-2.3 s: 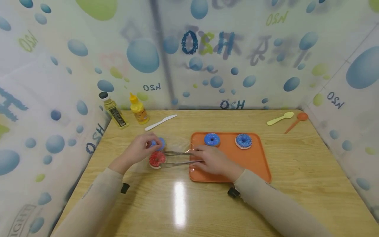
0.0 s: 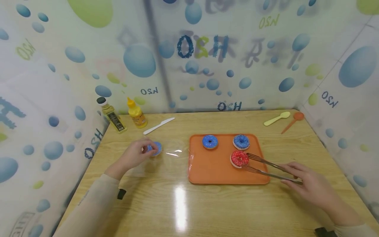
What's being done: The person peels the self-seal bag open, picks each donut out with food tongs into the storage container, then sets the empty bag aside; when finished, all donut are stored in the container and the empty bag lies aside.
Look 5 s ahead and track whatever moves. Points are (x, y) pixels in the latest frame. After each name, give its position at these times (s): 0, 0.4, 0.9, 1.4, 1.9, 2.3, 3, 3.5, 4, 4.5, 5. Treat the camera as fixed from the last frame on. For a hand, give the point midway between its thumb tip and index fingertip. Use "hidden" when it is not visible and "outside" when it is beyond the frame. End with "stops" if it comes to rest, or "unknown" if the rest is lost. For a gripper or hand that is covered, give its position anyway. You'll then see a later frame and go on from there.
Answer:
metal food tongs: (272, 169) (275, 169) (278, 167) (237, 163) (209, 160) (199, 159) (190, 156) (184, 154) (181, 153) (182, 154) (197, 156)
blue sprinkled donut: (153, 149) (153, 149) (153, 149) (153, 149) (153, 149) (153, 149) (153, 149) (153, 149) (153, 149) (156, 152) (166, 154)
right hand: (278, 175) (280, 174) (280, 172) (243, 167) (213, 164) (202, 161) (192, 158) (186, 157) (182, 156) (184, 156) (197, 159)

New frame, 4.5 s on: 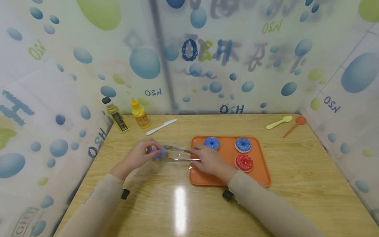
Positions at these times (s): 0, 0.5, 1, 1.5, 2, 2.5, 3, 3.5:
metal food tongs: (184, 155) (199, 157) (216, 161) (231, 166) (240, 171) (243, 172) (268, 157) (291, 155)
blue sprinkled donut: (158, 152) (169, 155) (186, 156) (199, 160) (210, 164) stops
right hand: (185, 157) (199, 160) (218, 164) (232, 170) (244, 175) (246, 176) (270, 163) (294, 162)

